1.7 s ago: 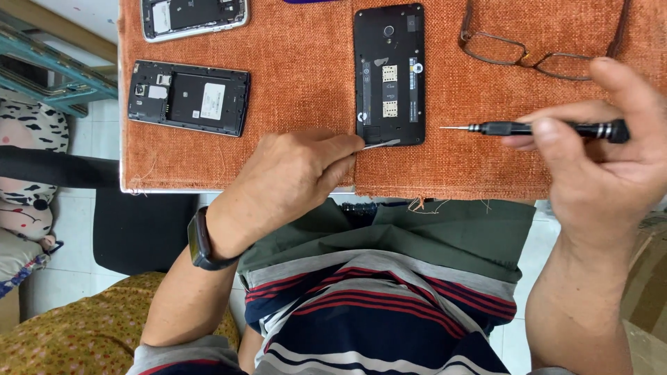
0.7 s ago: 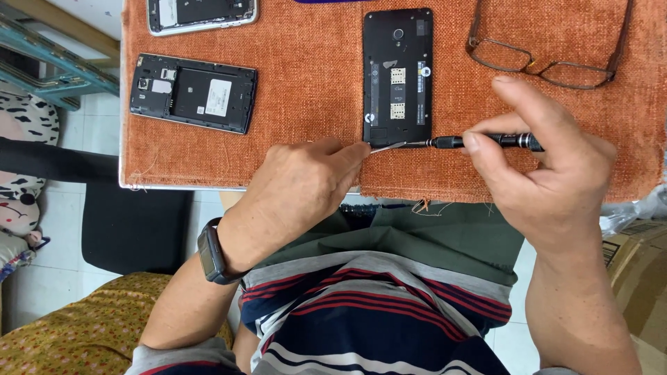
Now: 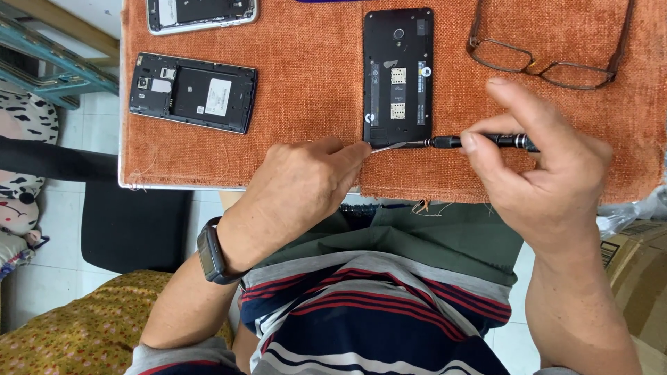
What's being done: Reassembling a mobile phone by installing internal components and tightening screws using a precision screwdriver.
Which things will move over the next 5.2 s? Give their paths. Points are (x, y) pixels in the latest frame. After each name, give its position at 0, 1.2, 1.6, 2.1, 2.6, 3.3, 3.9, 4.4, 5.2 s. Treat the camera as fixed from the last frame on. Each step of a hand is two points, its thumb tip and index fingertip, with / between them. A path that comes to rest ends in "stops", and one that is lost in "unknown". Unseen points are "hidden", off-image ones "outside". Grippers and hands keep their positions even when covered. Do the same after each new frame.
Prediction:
black precision screwdriver: (462, 142) (418, 116) (413, 124) (417, 116) (417, 114) (408, 131) (398, 139) stops
blue-handled screwdriver: (371, 152) (307, 96) (300, 91) (296, 88) stops
left hand: (358, 160)/(362, 151) (305, 103)/(309, 84) (296, 98)/(304, 78) (292, 96)/(302, 77) (289, 97)/(302, 81) stops
right hand: (473, 124)/(494, 85) (402, 90)/(397, 62) (401, 107)/(372, 76) (411, 113)/(373, 72) (411, 115)/(366, 73) (419, 121)/(369, 77) (403, 118)/(365, 89) (406, 124)/(377, 104) (404, 119)/(369, 78)

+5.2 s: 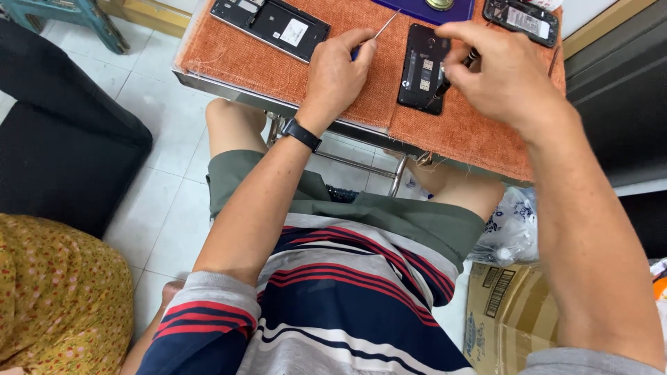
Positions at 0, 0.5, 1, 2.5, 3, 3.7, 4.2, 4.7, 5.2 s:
left hand: (371, 40)/(378, 36) (371, 42)/(377, 35) (371, 41)/(377, 37) (373, 44)/(378, 36) (378, 57)/(384, 28) (377, 53)/(380, 28) (380, 57)/(385, 34) (386, 59)/(389, 27) (384, 56)/(386, 33)

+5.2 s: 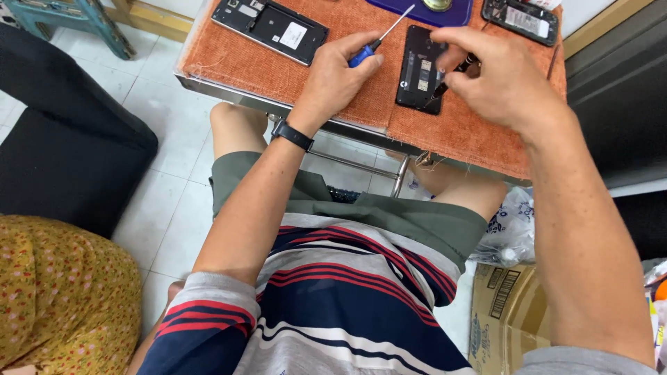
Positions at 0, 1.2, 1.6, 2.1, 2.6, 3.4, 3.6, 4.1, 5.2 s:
blue-handled screwdriver: (376, 43) (390, 63) (392, 79) (393, 80) (394, 79) (399, 83) stops
left hand: (381, 57)/(383, 34) (390, 66)/(393, 56) (391, 76)/(393, 73) (389, 79)/(392, 75) (389, 78)/(393, 75) (396, 83)/(391, 81) stops

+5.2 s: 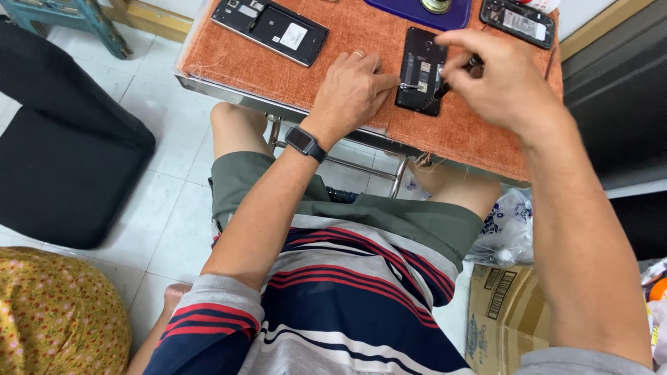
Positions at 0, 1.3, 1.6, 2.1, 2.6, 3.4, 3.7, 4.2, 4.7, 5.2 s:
right hand: (453, 73)/(437, 46) (449, 71)/(431, 39) (452, 73)/(431, 40) (453, 69)/(440, 50) (459, 78)/(443, 34) (453, 67)/(450, 39) (451, 79)/(429, 42) (452, 73)/(446, 34) (450, 71)/(442, 34) (450, 71)/(447, 68)

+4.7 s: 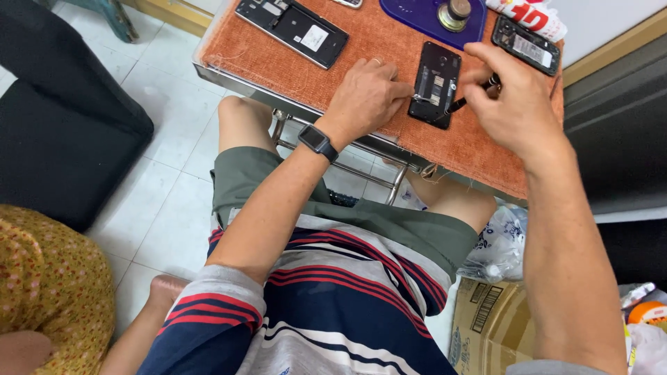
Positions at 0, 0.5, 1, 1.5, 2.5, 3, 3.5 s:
right hand: (469, 87)/(465, 51) (468, 87)/(465, 83) (470, 88)/(467, 55) (470, 91)/(469, 49) (470, 95)/(461, 63) (470, 92)/(458, 69) (469, 101)/(456, 70)

